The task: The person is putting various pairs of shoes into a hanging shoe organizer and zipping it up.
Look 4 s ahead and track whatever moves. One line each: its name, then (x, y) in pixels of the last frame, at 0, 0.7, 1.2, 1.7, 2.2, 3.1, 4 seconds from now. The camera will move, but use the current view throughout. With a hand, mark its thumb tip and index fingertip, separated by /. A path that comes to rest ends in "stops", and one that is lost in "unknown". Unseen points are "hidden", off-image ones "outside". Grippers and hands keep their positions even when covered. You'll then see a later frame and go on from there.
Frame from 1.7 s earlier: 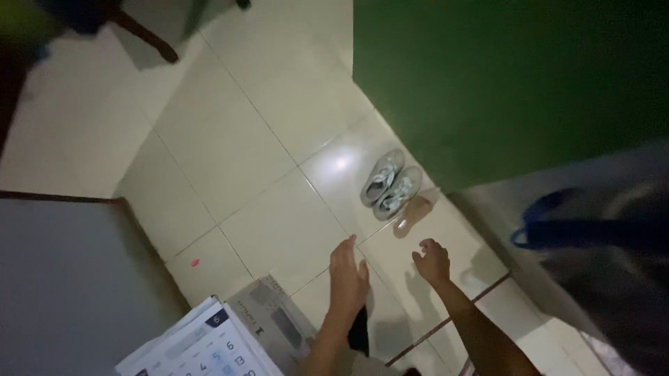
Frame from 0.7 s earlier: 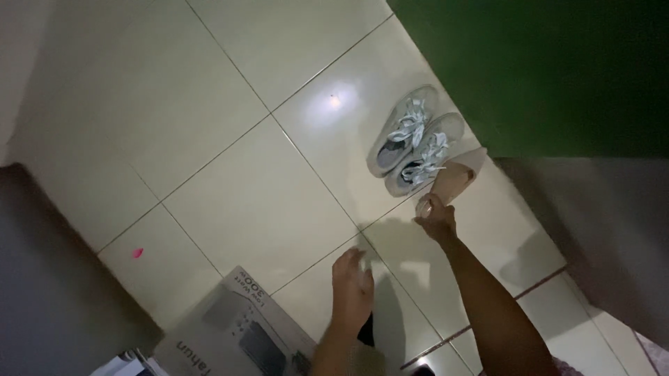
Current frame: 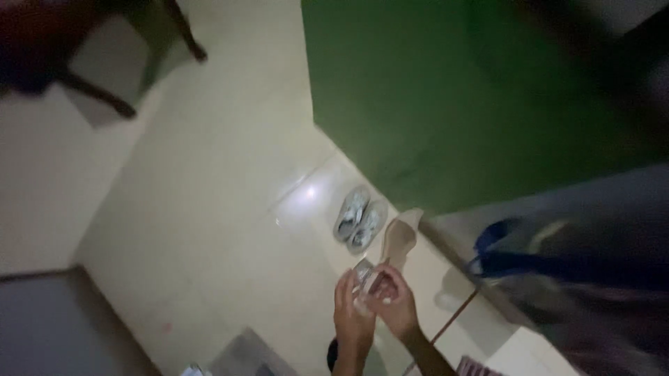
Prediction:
beige pointed high-heel shoe: (397, 243) (539, 305) (628, 296) (615, 278) outside hidden outside
blue hanging shoe organizer with clear cover: (585, 277) (585, 277) outside outside outside outside (611, 289)
left hand: (375, 297)/(354, 272) (443, 362)/(411, 283) (552, 309)/(496, 243) (523, 280)/(490, 228) outside/(657, 246) (593, 258)/(578, 234) outside
right hand: (362, 299)/(374, 270) outside outside outside outside outside outside/(605, 364)

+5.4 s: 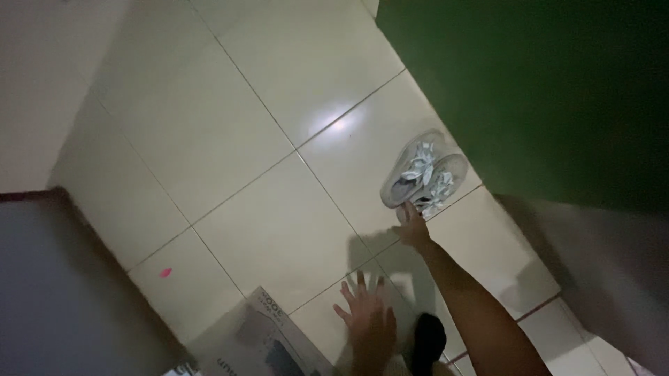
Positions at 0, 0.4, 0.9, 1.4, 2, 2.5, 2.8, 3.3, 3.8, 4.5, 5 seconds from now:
white lace-up sneaker: (412, 170) (419, 174) (424, 240) outside hidden hidden hidden hidden hidden hidden hidden
white lace-up sneaker: (439, 186) (453, 189) (474, 259) outside hidden hidden hidden hidden hidden hidden hidden
left hand: (392, 313)/(380, 282) (388, 296)/(377, 268) (445, 327)/(445, 277) outside unknown
right hand: (391, 226)/(405, 196) (402, 219)/(410, 210) (446, 286)/(446, 268) outside unknown

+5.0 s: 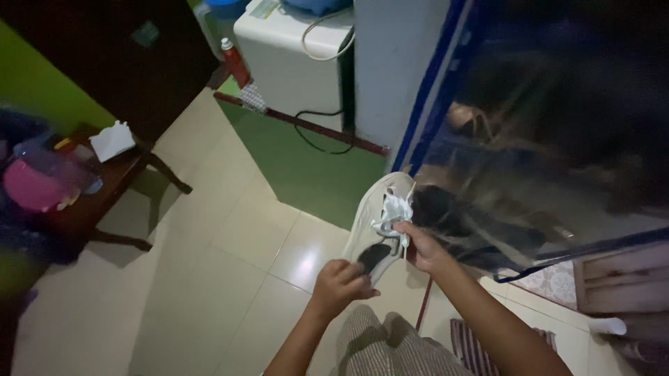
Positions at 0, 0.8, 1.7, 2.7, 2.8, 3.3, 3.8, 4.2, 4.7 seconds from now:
white lace-up sneaker: (380, 230) (368, 216) (399, 169) hidden hidden hidden hidden hidden hidden
blue hanging shoe organizer with clear cover: (549, 141) (544, 149) (559, 156) (553, 165) (551, 162) (552, 135) (647, 92) outside outside
left hand: (376, 295)/(363, 283) (347, 252)/(330, 234) (370, 168)/(369, 152) (401, 165)/(405, 166) (408, 161)/(412, 168) (407, 141)/(385, 133) (444, 109)/(441, 94) outside outside
right hand: (398, 225)/(395, 225) (427, 181)/(420, 154) (441, 188)/(422, 173) (413, 182)/(407, 179) (415, 179)/(406, 175) (427, 183)/(425, 167) (558, 164)/(569, 146) (622, 35)/outside outside

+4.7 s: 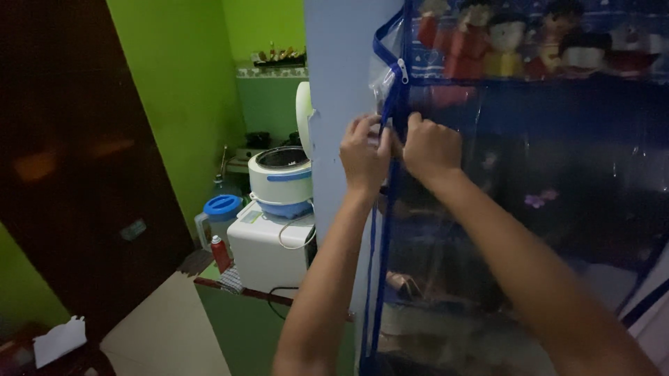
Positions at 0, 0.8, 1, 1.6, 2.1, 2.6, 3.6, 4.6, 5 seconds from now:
blue hanging shoe organizer with clear cover: (517, 198) (523, 209) (530, 207) (507, 217) (535, 216) (574, 225) (613, 226) (540, 247) (538, 248)
left hand: (385, 127)/(378, 118) (409, 113)/(397, 99) (418, 111)/(390, 78) (611, 162)/(602, 143) outside outside outside outside/(667, 260) outside/(666, 258)
right hand: (390, 135)/(419, 127) (403, 136)/(410, 135) (412, 150)/(421, 145) outside outside outside outside (661, 243)/outside (667, 244)/(660, 242)

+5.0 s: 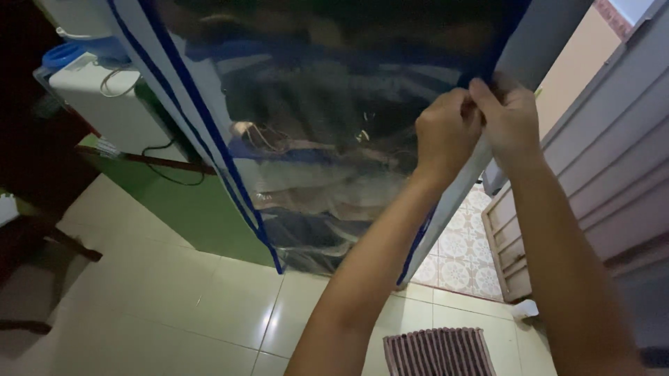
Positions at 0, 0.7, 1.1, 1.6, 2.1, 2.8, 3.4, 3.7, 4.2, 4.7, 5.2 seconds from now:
blue hanging shoe organizer with clear cover: (334, 99) (350, 133) (338, 138) (346, 126) (343, 126) (353, 137) (349, 122) (340, 96) (322, 64) (325, 73) (321, 85)
left hand: (477, 101)/(472, 103) (271, 197)/(259, 192) (219, 134)/(211, 121) (220, 127)/(220, 127) (232, 156)/(229, 152) (233, 173)/(234, 170) (236, 180)/(235, 177) (218, 149)/(198, 143) (169, 38)/(116, 6) (142, 25)/outside (151, 36)/(149, 40)
right hand: (472, 83)/(471, 82) (450, 142)/(457, 140) (465, 145)/(466, 135) (463, 138)/(465, 136) (424, 176)/(442, 172) (409, 200)/(416, 194) (421, 215)/(428, 209) (441, 199)/(472, 194) (464, 98)/(490, 97) (484, 97)/(531, 85) (485, 111)/(498, 105)

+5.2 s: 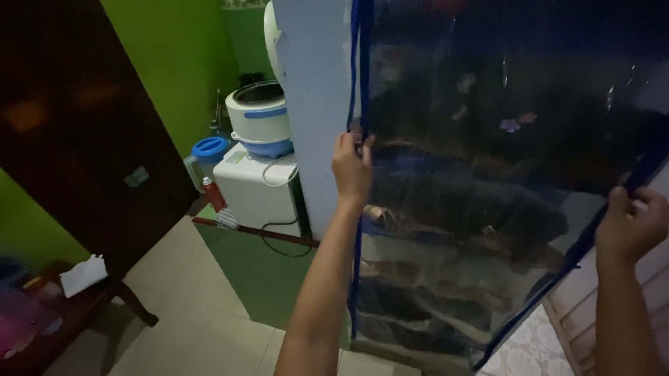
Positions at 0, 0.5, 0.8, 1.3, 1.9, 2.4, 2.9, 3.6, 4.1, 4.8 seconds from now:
blue hanging shoe organizer with clear cover: (486, 178) (474, 180) (482, 183) (468, 183) (462, 187) (467, 188) (489, 189) stops
left hand: (369, 141)/(362, 142) (358, 143)/(355, 148) (355, 139)/(358, 141) (375, 98)/(355, 78) (355, 66)/(351, 77) (346, 68)/(347, 72) (353, 34)/(340, 12) (349, 32)/(349, 27) (377, 49)/(354, 16) (369, 25)/(349, 2)
right hand: (618, 202)/(630, 198) (616, 199)/(622, 200) (631, 197)/(633, 198) (648, 148)/outside (665, 112)/outside outside outside outside outside outside

